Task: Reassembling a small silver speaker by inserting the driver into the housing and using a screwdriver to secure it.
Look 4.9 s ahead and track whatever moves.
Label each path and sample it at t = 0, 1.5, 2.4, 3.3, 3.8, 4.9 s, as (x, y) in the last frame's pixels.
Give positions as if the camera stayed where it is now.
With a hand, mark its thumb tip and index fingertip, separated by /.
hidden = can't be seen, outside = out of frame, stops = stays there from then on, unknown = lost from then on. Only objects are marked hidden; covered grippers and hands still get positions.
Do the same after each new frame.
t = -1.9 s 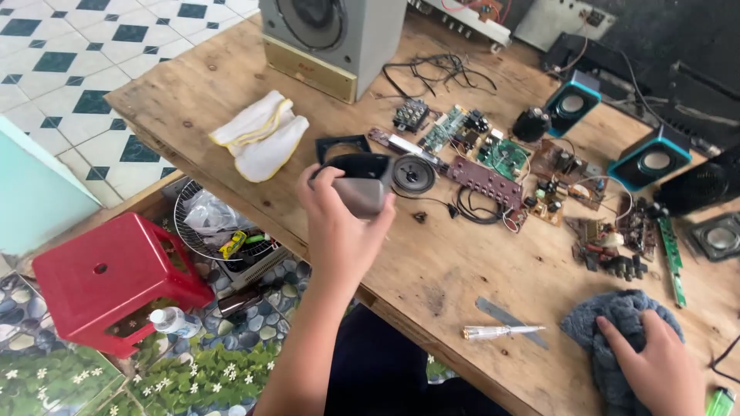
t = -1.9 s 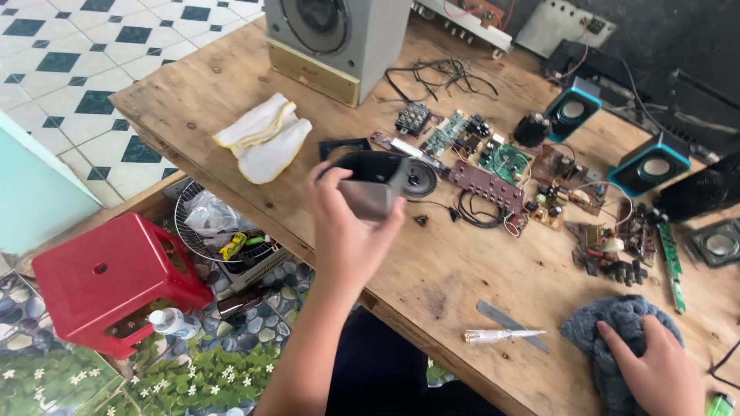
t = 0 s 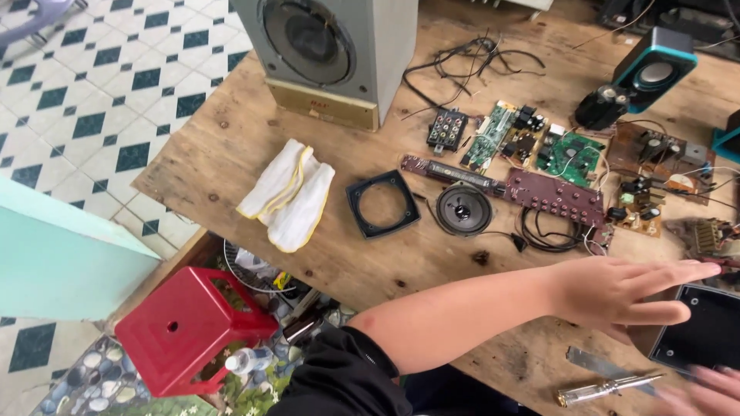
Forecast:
silver speaker housing: (696, 327) outside outside (697, 301) (685, 303) (719, 278)
square speaker front frame: (383, 205) outside outside outside outside outside
left hand: (661, 292)/(677, 308) (684, 332)/(694, 274) (708, 330)/outside (680, 345)/outside (680, 340)/outside (709, 287)/(714, 215)
right hand: (632, 376)/(616, 371) outside outside outside/(730, 255) (739, 275)/(710, 258) outside

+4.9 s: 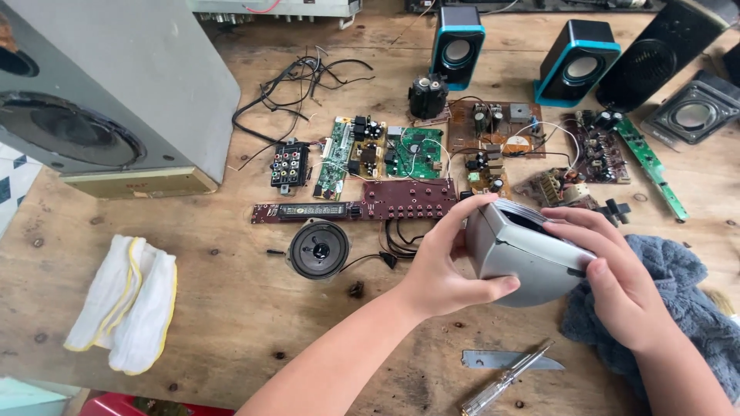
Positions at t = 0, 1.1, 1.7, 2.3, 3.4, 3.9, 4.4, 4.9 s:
silver speaker housing: (523, 266) (524, 271) (509, 274) (506, 278) (536, 272) stops
square speaker front frame: (534, 231) (534, 238) (521, 243) (527, 249) (563, 242) (584, 255) (583, 251) (575, 249)
left hand: (509, 284)/(498, 205) (499, 261)/(499, 204) (460, 214)/(519, 211) (467, 213)/(531, 225) (516, 297)/(502, 210) (510, 293)/(503, 219) (508, 284)/(502, 217) (511, 285)/(501, 217)
right hand: (588, 264)/(544, 227) (544, 312)/(561, 233) (545, 322)/(566, 257) (582, 294)/(555, 271) (606, 288)/(572, 271) (648, 325)/(569, 282) (642, 282)/(581, 289) (627, 287)/(578, 272)

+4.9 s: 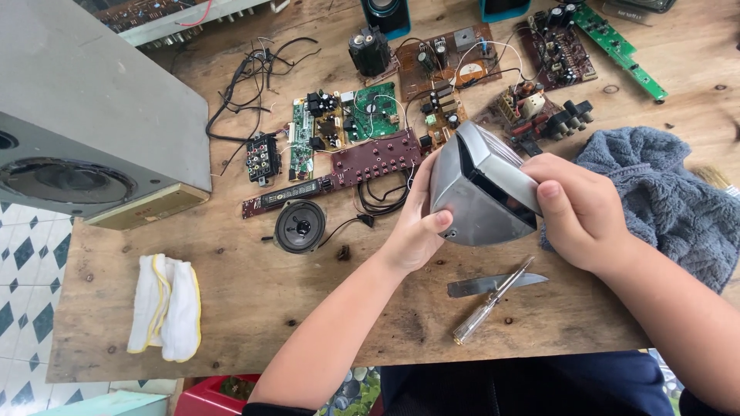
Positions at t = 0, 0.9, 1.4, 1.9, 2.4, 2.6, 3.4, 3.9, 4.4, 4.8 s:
silver speaker housing: (476, 199) (456, 201) (459, 195) stops
square speaker front frame: (502, 164) (478, 164) (481, 159) (485, 163) (481, 155) (484, 163) (481, 163) (493, 166) (483, 164) (482, 163)
left hand: (449, 214)/(447, 151) (443, 231)/(425, 152) (455, 217)/(431, 150) (457, 217)/(436, 149) (450, 216)/(434, 150) (448, 217)/(435, 151) (450, 215)/(436, 151) stops
right hand: (548, 188)/(516, 185) (537, 195)/(510, 180) (522, 192)/(507, 180) (529, 191)/(512, 181) (520, 188)/(507, 180) (527, 186)/(511, 182) (517, 187)/(504, 176) (529, 180)/(521, 180) (520, 186)/(510, 181) (519, 186)/(507, 181)

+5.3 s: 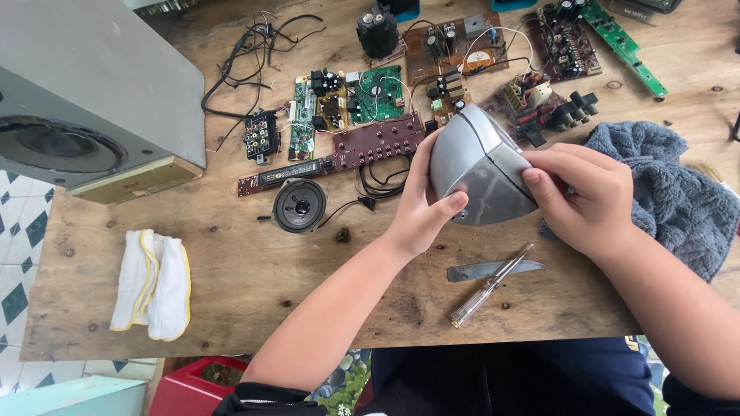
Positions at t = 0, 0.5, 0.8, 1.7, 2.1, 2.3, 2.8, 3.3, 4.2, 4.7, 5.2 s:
silver speaker housing: (475, 176) (473, 175) (477, 177) (474, 177) (471, 174) (470, 169) (487, 178) (480, 177) (514, 200) (495, 193) (492, 188)
square speaker front frame: (497, 144) (495, 144) (501, 147) (495, 143) (493, 140) (493, 138) (493, 154) (479, 158) (514, 189) (496, 184) (494, 178)
left hand: (463, 193)/(450, 132) (460, 189)/(447, 131) (467, 195)/(452, 133) (466, 196)/(451, 133) (465, 195)/(446, 132) (460, 186)/(444, 131) (485, 209)/(436, 116) (481, 213)/(440, 156) (481, 226)/(471, 167) (491, 242)/(460, 173) (490, 241)/(462, 171)
right hand: (528, 169)/(518, 162) (531, 169)/(519, 164) (534, 168)/(521, 161) (529, 172)/(521, 165) (526, 176)/(514, 161) (521, 178)/(506, 150) (492, 215)/(484, 168) (502, 207)/(501, 133) (385, 263)/(368, 220) (522, 206)/(508, 149) (522, 103)/(504, 64)

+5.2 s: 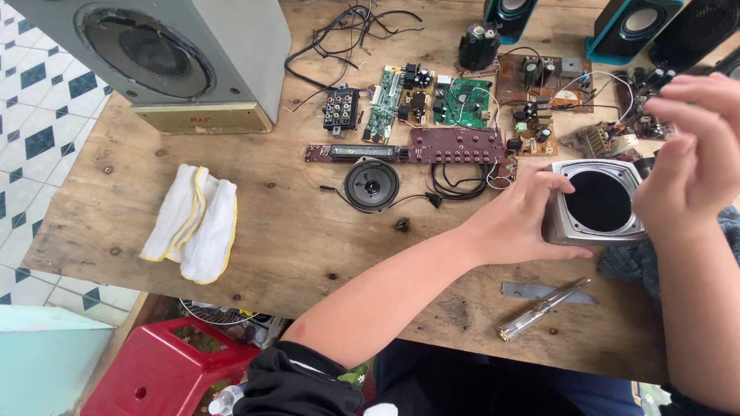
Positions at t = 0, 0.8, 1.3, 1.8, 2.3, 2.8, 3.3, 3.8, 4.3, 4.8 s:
silver speaker housing: (593, 210) (606, 213) (601, 220) (621, 220) (607, 221) (609, 211) (617, 194) stops
square speaker front frame: (598, 201) (609, 206) (605, 211) (626, 211) (614, 214) (616, 204) (621, 188) stops
round black speaker driver: (371, 185) (371, 185) (371, 185) (371, 185) (370, 176) outside outside (664, 194) (662, 190) (645, 194)
left hand: (577, 259)/(563, 188) (590, 254)/(572, 188) (592, 268)/(583, 201) (575, 260)/(581, 188) (586, 268)/(578, 199) (594, 258)/(581, 201) (593, 248)/(585, 183) (600, 242)/(609, 161) (596, 244)/(617, 168) (592, 243)/(611, 168)
right hand: (692, 132)/(660, 96) outside/(733, 32) outside (362, 223)/(337, 160) (361, 202)/(350, 155) outside outside (629, 218)/(670, 171) (625, 225)/(653, 173) (620, 227)/(640, 177)

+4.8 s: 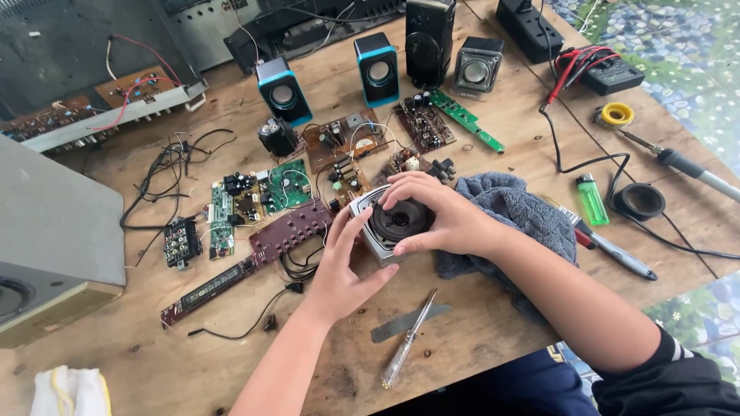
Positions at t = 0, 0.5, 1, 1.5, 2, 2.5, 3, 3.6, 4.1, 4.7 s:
left hand: (397, 270)/(371, 209) (398, 270)/(371, 211) (391, 273)/(336, 195) (391, 277)/(340, 196) (392, 276)/(347, 198) (393, 281)/(342, 199) (395, 274)/(367, 227) stops
right hand: (394, 255)/(390, 208) (400, 241)/(385, 196) (417, 239)/(387, 174) (417, 255)/(395, 191) (417, 244)/(393, 192) (408, 239)/(386, 188) stops

